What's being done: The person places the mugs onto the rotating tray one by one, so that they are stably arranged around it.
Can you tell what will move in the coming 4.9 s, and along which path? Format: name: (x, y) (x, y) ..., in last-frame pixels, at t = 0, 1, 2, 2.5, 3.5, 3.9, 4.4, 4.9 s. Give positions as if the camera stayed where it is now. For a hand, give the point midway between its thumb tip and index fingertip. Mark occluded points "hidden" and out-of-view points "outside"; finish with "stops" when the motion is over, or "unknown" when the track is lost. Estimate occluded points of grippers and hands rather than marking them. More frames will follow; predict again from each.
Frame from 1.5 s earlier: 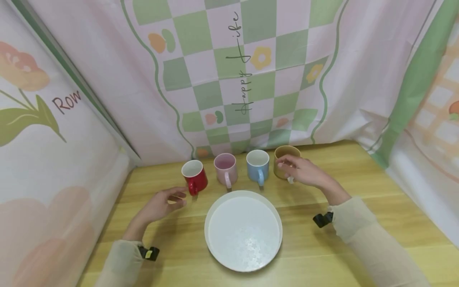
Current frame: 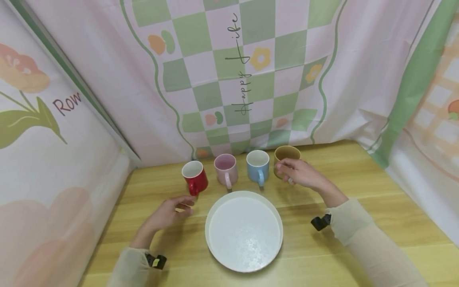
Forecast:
left hand: (204, 206) (207, 209) (212, 212) (213, 213) (218, 215) stops
right hand: (286, 167) (284, 169) (282, 172) (280, 173) (277, 174) (276, 174) (274, 173) (271, 176)

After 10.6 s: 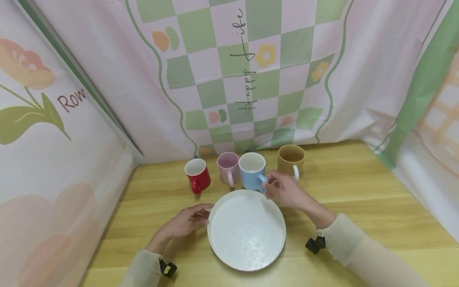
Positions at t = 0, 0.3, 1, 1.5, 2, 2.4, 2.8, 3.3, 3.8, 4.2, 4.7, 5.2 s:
light blue mug: (252, 171) (249, 173) (239, 183) (233, 191) (230, 197) (228, 202) (227, 206) (226, 208) stops
right hand: (273, 186) (270, 189) (263, 199) (259, 205) (257, 211) (256, 216) (255, 220) (254, 221) (253, 221) (250, 217) (252, 213) (252, 205)

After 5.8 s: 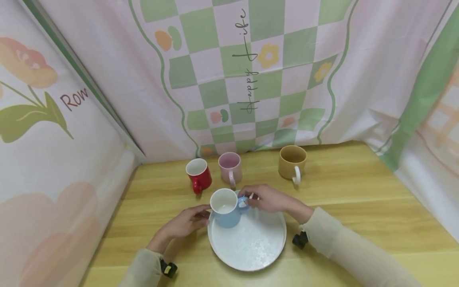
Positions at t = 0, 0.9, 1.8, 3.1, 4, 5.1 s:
right hand: (253, 200) (255, 193) (266, 181) (275, 177) (282, 174) (290, 170)

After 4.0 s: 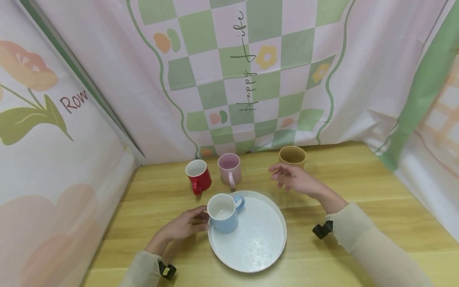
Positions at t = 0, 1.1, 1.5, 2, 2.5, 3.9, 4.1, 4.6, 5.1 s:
right hand: (281, 175) (289, 170) (296, 169) (302, 168) (307, 168) (310, 172) (309, 172) (306, 172) (305, 174)

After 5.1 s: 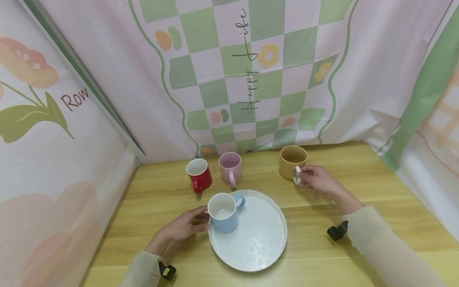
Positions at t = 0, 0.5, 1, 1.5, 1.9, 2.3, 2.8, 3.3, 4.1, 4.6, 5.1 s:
mustard yellow mug with white handle: (293, 162) (293, 163) (293, 163) (291, 162) (288, 163) (286, 164) (280, 166) (276, 169) (268, 177) (262, 184) (258, 191)
right hand: (307, 174) (308, 174) (307, 174) (308, 174) (307, 175) (306, 176) (301, 178) (299, 182) (294, 191) (290, 198) (288, 205)

